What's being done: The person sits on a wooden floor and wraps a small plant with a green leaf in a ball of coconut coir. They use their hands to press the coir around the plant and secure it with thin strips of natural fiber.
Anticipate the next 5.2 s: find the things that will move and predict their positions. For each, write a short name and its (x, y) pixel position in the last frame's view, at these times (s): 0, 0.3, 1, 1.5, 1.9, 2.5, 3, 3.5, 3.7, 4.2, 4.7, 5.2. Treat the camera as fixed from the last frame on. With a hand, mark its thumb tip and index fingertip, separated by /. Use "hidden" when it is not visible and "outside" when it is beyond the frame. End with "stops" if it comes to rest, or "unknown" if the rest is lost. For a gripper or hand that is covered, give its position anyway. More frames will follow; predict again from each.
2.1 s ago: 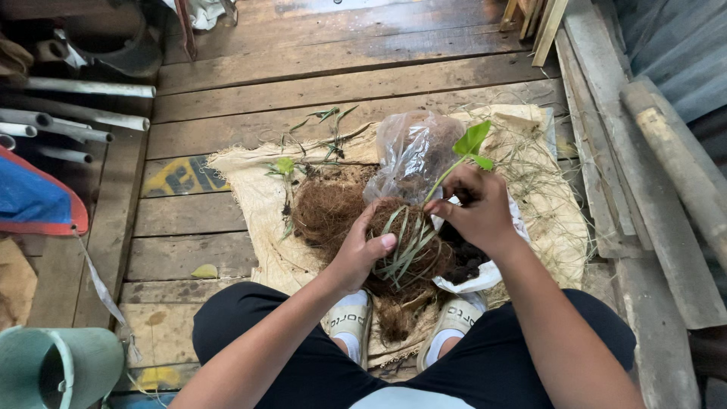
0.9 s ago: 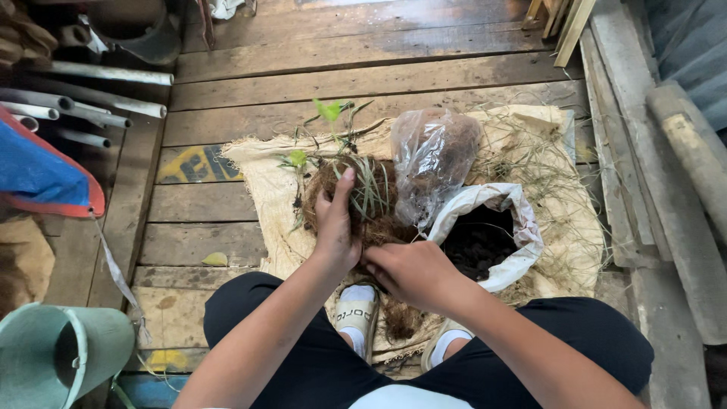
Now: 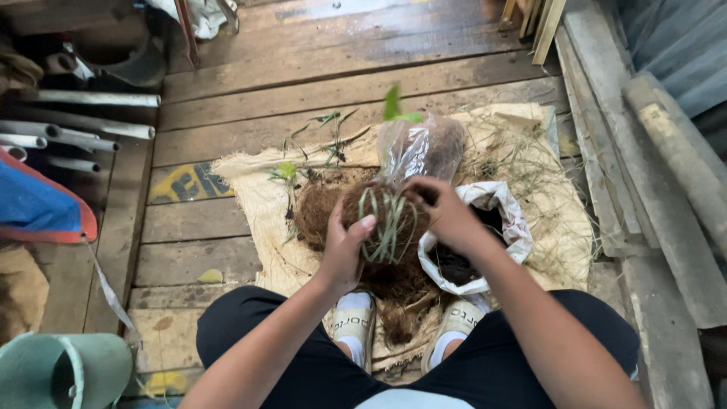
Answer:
fiber-bound coir ball with leafy plant: (386, 223) (377, 224) (341, 177) (350, 180) (360, 186) (391, 206) (380, 201) (386, 184) (378, 197) (377, 199) (363, 188) (368, 189)
left hand: (370, 222)/(368, 187) (356, 208)/(320, 171) (321, 177)/(316, 172) (335, 182)/(328, 173) (336, 186)/(333, 190) (384, 207)/(371, 180) (386, 209)/(365, 176) (348, 193)/(336, 167) (356, 198)/(356, 174) (396, 230)/(362, 165) (378, 214)/(335, 160) (350, 193)/(337, 164)
right hand: (403, 205)/(398, 206) (387, 212)/(375, 232) (389, 226)/(380, 214) (364, 249)/(363, 244) (377, 240)/(369, 236) (429, 170)/(436, 176) (414, 186)/(420, 174) (381, 217)/(402, 164) (382, 235)/(391, 180) (420, 214)/(419, 185) (417, 215)/(418, 211) (389, 234)/(391, 227)

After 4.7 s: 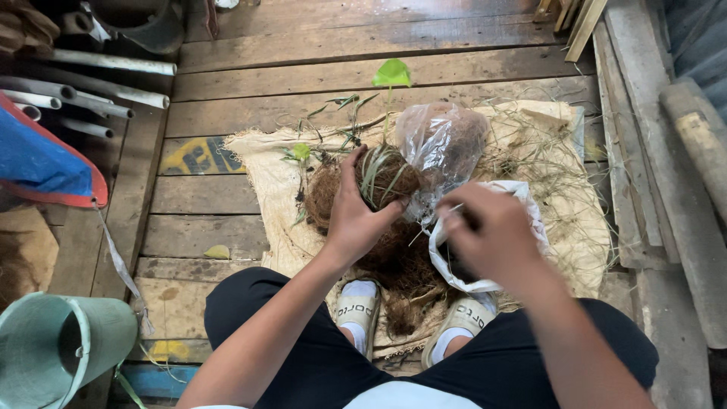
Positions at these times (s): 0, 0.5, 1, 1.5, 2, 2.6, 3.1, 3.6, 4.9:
fiber-bound coir ball with leafy plant: (386, 180) (392, 180) (380, 181) (403, 184) (374, 167) (392, 188) (419, 200) (419, 207) (422, 223)
left hand: (399, 207)/(360, 148) (375, 184)/(361, 152) (389, 183)/(347, 156) (391, 199)/(378, 167) (365, 173)/(353, 152) (401, 201)/(368, 174) (391, 206)/(400, 175) (388, 201)/(402, 183) (419, 257)/(426, 210)
right hand: (442, 212)/(443, 207) (412, 230)/(414, 223) (391, 241)/(398, 230) (444, 212)/(448, 217) (454, 205)/(446, 192) (402, 246)/(414, 244) (409, 260)/(401, 254) (419, 268)/(404, 273) (485, 212)/(492, 200)

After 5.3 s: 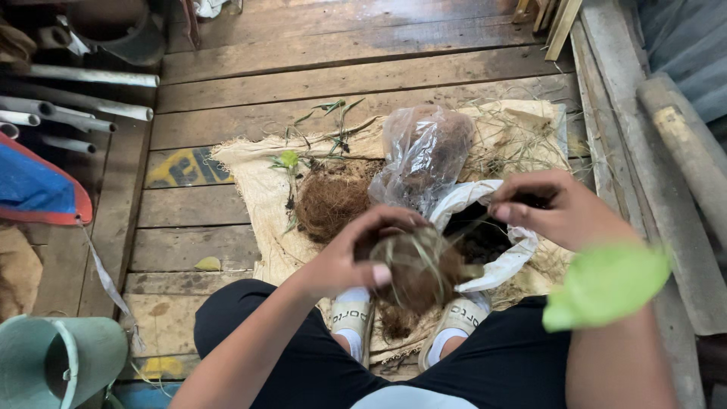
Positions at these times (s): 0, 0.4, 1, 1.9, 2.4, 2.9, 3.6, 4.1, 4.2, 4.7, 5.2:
fiber-bound coir ball with leafy plant: (416, 268) (375, 201) (368, 199) (385, 195) (392, 188) stops
left hand: (393, 277)/(419, 225) (336, 190)/(380, 185) (331, 189)/(378, 184) (340, 188)/(385, 187) (349, 194)/(372, 163) (400, 240)/(361, 158) (394, 230)/(369, 160) (395, 224)/(371, 159) (394, 225)/(371, 159) (402, 233)/(368, 155) (396, 229)/(367, 154)
right hand: (496, 217)/(493, 215) (445, 201)/(449, 194) (413, 227)/(415, 217) (407, 228)/(409, 215) (413, 221)/(419, 212) (413, 222)/(418, 210) (404, 230)/(410, 217) (404, 224)/(407, 213) (404, 225)/(406, 212) (408, 223)/(410, 209) (409, 221)/(416, 208)

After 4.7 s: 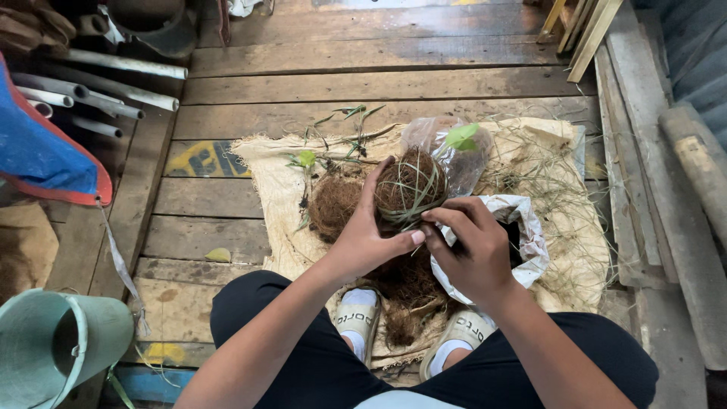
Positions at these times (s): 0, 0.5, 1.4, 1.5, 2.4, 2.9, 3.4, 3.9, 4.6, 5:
fiber-bound coir ball with leafy plant: (409, 190) (412, 188) (415, 187) (414, 188) (391, 173) (433, 196) (452, 184) (437, 183) (402, 135) (382, 138)
left hand: (421, 236)/(391, 159) (414, 233)/(390, 158) (410, 216)/(392, 160) (407, 213)/(392, 158) (362, 182)/(369, 164) (395, 198)/(407, 187) (406, 217)/(392, 187) (445, 240)/(407, 148) (414, 164)/(394, 114) (392, 155)/(372, 127)
right hand: (427, 227)/(431, 213) (427, 226)/(436, 213) (424, 222)/(435, 216) (424, 223)/(433, 217) (398, 244)/(407, 238) (424, 237)/(454, 171) (434, 213)/(476, 170) (453, 221)/(477, 160) (534, 187)/(533, 135) (631, 191)/(636, 155)

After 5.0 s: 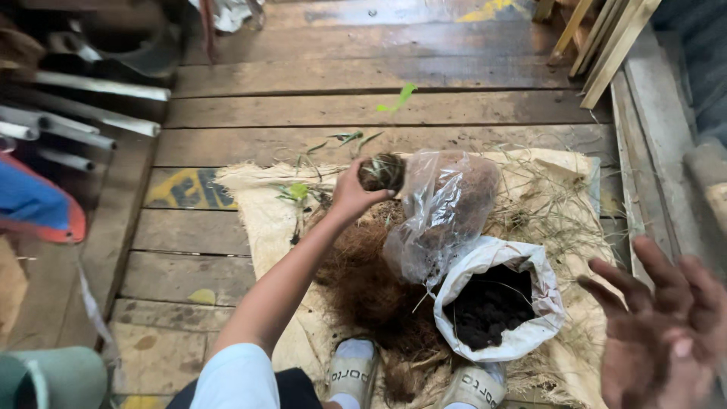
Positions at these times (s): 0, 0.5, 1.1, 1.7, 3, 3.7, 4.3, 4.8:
fiber-bound coir ball with leafy plant: (382, 175) (368, 202) (368, 211) (362, 219) (365, 210) stops
left hand: (393, 197)/(371, 163) (371, 223)/(356, 185) (383, 221)/(363, 199) (377, 224)/(359, 203) (445, 301)/(438, 291) (441, 306)/(441, 306) (445, 307)/(439, 303) (409, 282)/(402, 276)
right hand: (680, 329)/(683, 269) (663, 353)/(680, 295) (543, 362)/(551, 310) (504, 373)/(499, 330) (528, 295)/(535, 271) (453, 347)/(456, 330) (680, 287)/outside (475, 299)/(486, 293)

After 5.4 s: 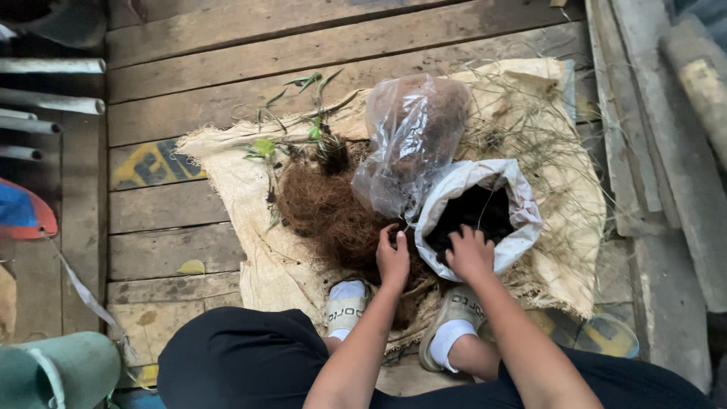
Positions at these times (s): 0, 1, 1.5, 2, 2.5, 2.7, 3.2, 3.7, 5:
small bare-root seedling with light green leaf: (268, 165) (268, 165) (268, 165) (268, 165) (268, 165) (268, 165) (255, 161) (256, 165) (239, 83)
left hand: (401, 231)/(394, 224) (409, 237)/(404, 228) (406, 200)/(404, 193) (288, 198)/(301, 203) (279, 187)/(266, 185) (281, 192)/(267, 188) (262, 186)/(258, 180) (272, 203)/(262, 199) (251, 91)/(263, 95)
right hand: (448, 253)/(453, 234) (517, 197)/(533, 188) (447, 219)/(459, 200) (427, 244)/(446, 216) (429, 252)/(451, 223) (431, 255)/(455, 228) (430, 253)/(455, 228) (428, 256)/(454, 227) (440, 233)/(448, 220)

